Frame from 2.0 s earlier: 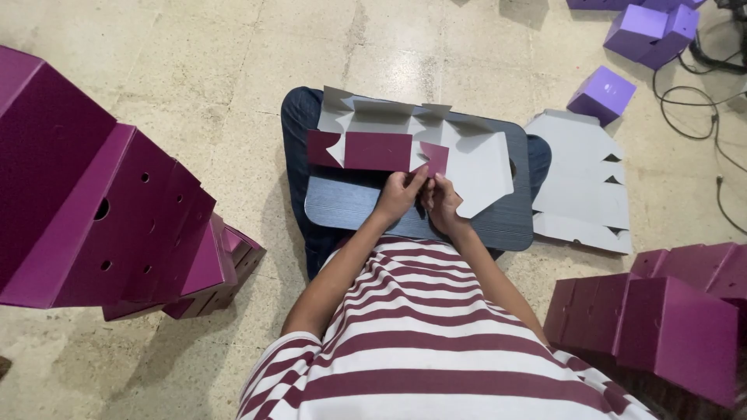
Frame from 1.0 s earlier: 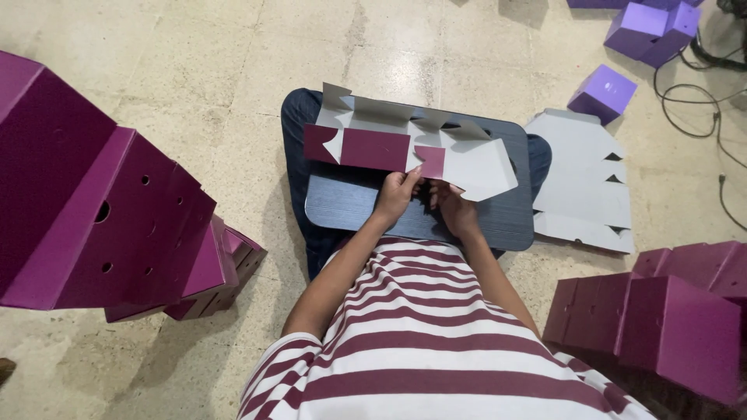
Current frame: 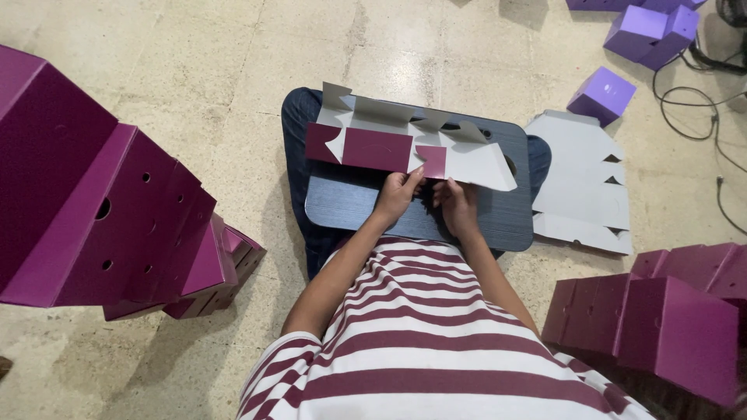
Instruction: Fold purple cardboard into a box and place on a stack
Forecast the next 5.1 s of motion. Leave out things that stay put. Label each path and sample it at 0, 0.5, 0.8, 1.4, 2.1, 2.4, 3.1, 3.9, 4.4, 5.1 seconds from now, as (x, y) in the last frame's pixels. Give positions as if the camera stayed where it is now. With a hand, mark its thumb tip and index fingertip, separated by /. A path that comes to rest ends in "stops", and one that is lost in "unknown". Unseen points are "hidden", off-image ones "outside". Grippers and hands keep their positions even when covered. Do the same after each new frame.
right hand: (451, 174)/(437, 180) (448, 175)/(440, 186) (452, 174)/(440, 185) (459, 172)/(445, 187) (473, 174)/(453, 191) (468, 174)/(454, 191) (480, 176)/(464, 190) (486, 179)/(473, 193) (490, 180)/(480, 195) (501, 183)/(494, 197)

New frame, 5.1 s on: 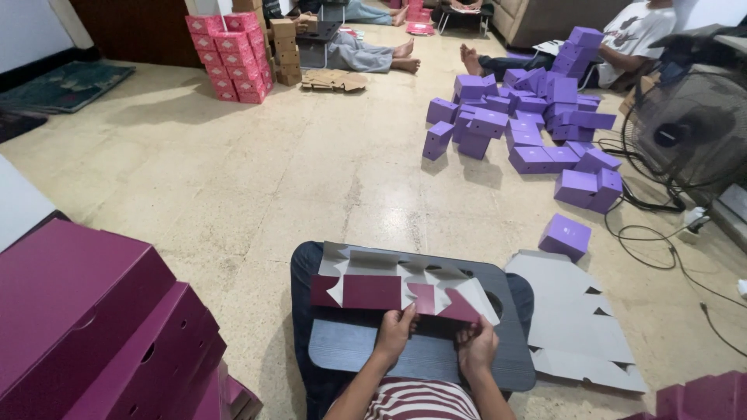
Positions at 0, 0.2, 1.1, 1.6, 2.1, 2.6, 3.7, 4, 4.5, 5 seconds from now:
magenta cardboard box: (404, 283) (402, 287) (409, 290) (407, 292) (414, 272) (404, 256) (414, 301) (416, 298) (402, 303) (422, 317)
left hand: (414, 304)/(419, 321) (413, 306)/(418, 321) (417, 322)/(419, 333) (397, 303)/(398, 304) (420, 253)/(422, 248) (397, 257)/(393, 246) (430, 306)/(416, 293) (436, 310)/(426, 300) (437, 316)/(432, 304) outside
right hand: (482, 315)/(477, 329) (482, 319)/(475, 329) (496, 315)/(488, 323) (502, 318)/(494, 324) (506, 307)/(490, 317) (480, 328)/(472, 339) (473, 316)/(470, 337) (471, 308)/(466, 332) (453, 301)/(447, 320) (470, 300)/(470, 329)

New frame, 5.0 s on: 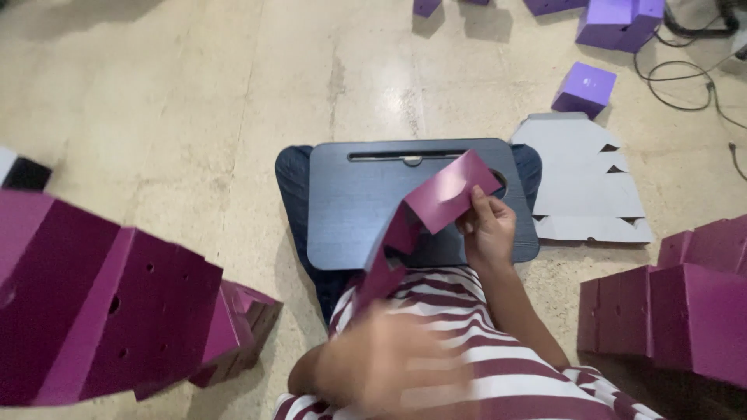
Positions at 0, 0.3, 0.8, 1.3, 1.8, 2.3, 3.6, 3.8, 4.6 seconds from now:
magenta cardboard box: (423, 216) (423, 213) (410, 216) (378, 215) (376, 215) (372, 222) (378, 235) (377, 237) (367, 233)
left hand: (406, 353)/(432, 352) (364, 415)/(385, 407) (462, 395)/(496, 360) (432, 259)/(429, 233) (422, 230)/(426, 198) (407, 232)/(414, 222) (406, 233)/(420, 226) (411, 237)/(424, 230) (406, 203)/(400, 171)
right hand: (476, 189)/(477, 220) (477, 185)/(473, 211) (473, 185)/(469, 209) (448, 183)/(438, 175) (453, 215)/(438, 194) (454, 218)/(452, 198) (456, 216)/(457, 206) (451, 227)/(449, 220) (441, 244)/(439, 237)

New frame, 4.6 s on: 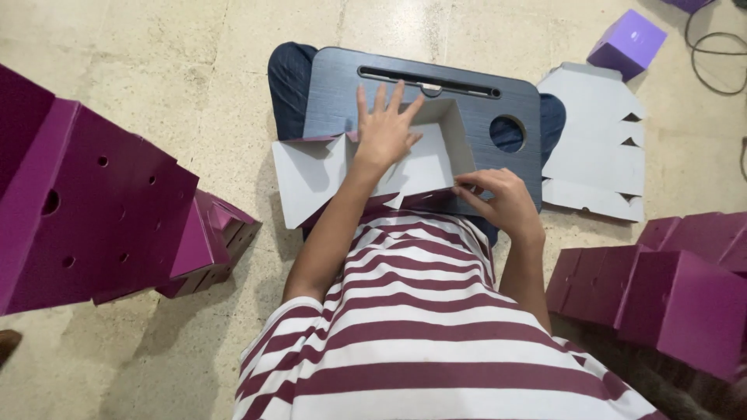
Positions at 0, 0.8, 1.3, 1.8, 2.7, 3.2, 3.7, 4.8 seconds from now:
magenta cardboard box: (376, 163) (370, 173) (356, 158) (445, 87) (457, 132) (454, 125) (455, 128) (453, 120)
left hand: (421, 137)/(422, 98) (482, 179)/(487, 108) (489, 248)/(497, 231) (489, 245)/(473, 214) (385, 108)/(387, 93) (400, 116)/(398, 99) (426, 141)/(418, 111) (433, 144)/(436, 127)
right hand: (455, 189)/(455, 181) (396, 196)/(391, 172) (398, 156)/(388, 137) (550, 42)/(548, 29) (504, 127)/(484, 120) (471, 149)/(484, 127) (481, 183)/(481, 155) (466, 156)/(483, 135)

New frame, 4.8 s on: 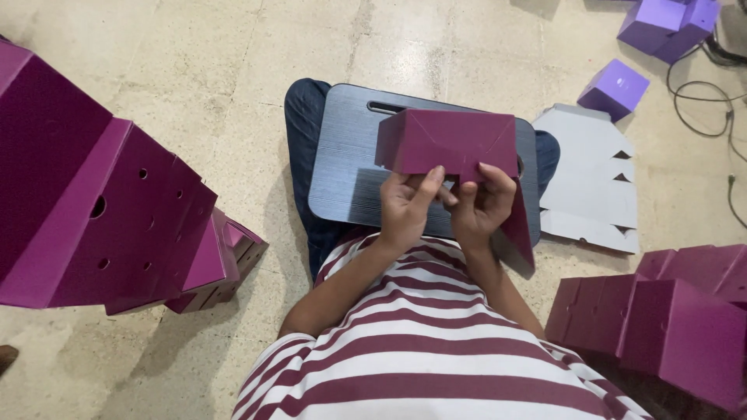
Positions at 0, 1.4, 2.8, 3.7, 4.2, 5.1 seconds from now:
magenta cardboard box: (458, 152) (493, 152) (449, 111) (433, 98) (463, 112) (446, 126)
left hand: (440, 173)/(442, 158) (419, 185)/(419, 196) (403, 165)/(362, 136) (368, 143)/(338, 122) (407, 160)/(372, 137) (403, 161)/(387, 151)
right hand: (470, 185)/(485, 167) (512, 154)/(516, 141) (427, 194)/(426, 171) (449, 191)/(438, 192) (453, 173)/(461, 164) (439, 180)/(438, 177)

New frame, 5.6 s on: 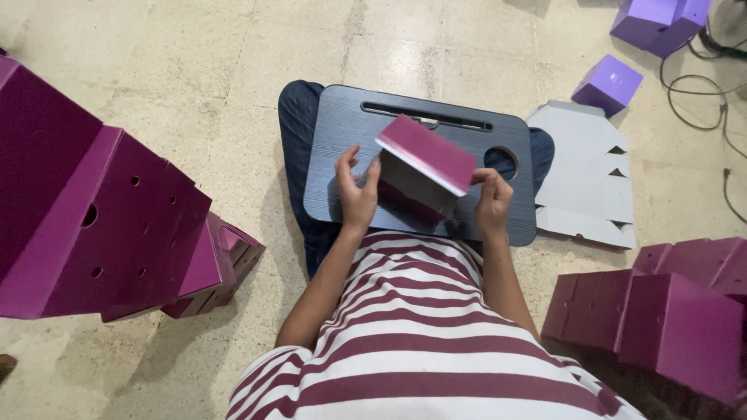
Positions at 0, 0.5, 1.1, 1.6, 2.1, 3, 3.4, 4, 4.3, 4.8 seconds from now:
left hand: (379, 163)/(358, 147) (403, 169)/(391, 142) (402, 151)/(391, 126) (387, 150)/(389, 127) (388, 150)/(392, 130) (385, 146)/(391, 129) (385, 159)/(388, 136) (398, 200)/(389, 160) (401, 198)/(396, 171) (400, 200)/(399, 181)
right hand: (498, 174)/(467, 179) (469, 167)/(492, 150) (499, 141)/(490, 131) (494, 149)/(485, 141) (495, 146)/(485, 144) (491, 151)/(484, 145) (484, 159)/(481, 150) (463, 212)/(472, 171) (466, 196)/(471, 172) (466, 198)/(466, 187)

